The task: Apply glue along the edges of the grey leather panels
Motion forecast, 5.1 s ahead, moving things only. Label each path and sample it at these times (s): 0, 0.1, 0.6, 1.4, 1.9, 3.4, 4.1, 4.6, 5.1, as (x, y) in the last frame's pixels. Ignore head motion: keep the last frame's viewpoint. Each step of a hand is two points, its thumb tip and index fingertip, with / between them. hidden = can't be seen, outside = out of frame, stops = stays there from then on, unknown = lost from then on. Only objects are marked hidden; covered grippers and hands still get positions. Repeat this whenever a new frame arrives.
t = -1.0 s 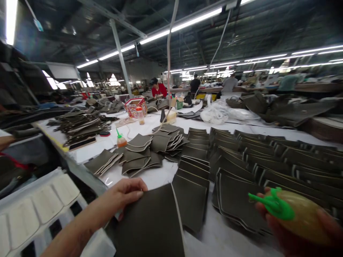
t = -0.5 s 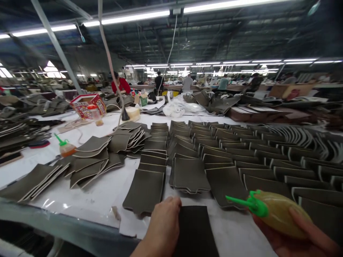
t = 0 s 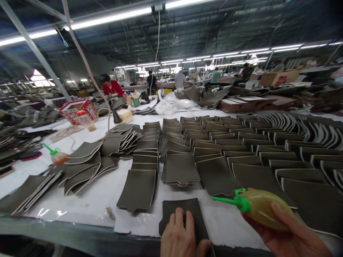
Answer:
grey leather panel: (183, 224) (183, 223) (179, 225) (176, 224) stops
amber glue bottle with green nozzle: (264, 208) (263, 208) (269, 217) (269, 222) (248, 221) (247, 223) (255, 244) (254, 242) outside
left hand: (197, 239)/(189, 214) (202, 241)/(190, 210) (200, 246)/(192, 214) (190, 230)/(191, 208) (189, 224)/(194, 209) (192, 226)/(199, 215) (193, 225)/(196, 209) (193, 224)/(194, 207) (193, 223)/(193, 205)
right hand: (267, 204)/(259, 192) (267, 204)/(258, 192) (277, 214)/(262, 199) (273, 219)/(261, 200) (243, 225)/(245, 200) (242, 223)/(243, 200) (249, 237)/(246, 212) (251, 253)/(247, 221) (253, 252)/(248, 223)

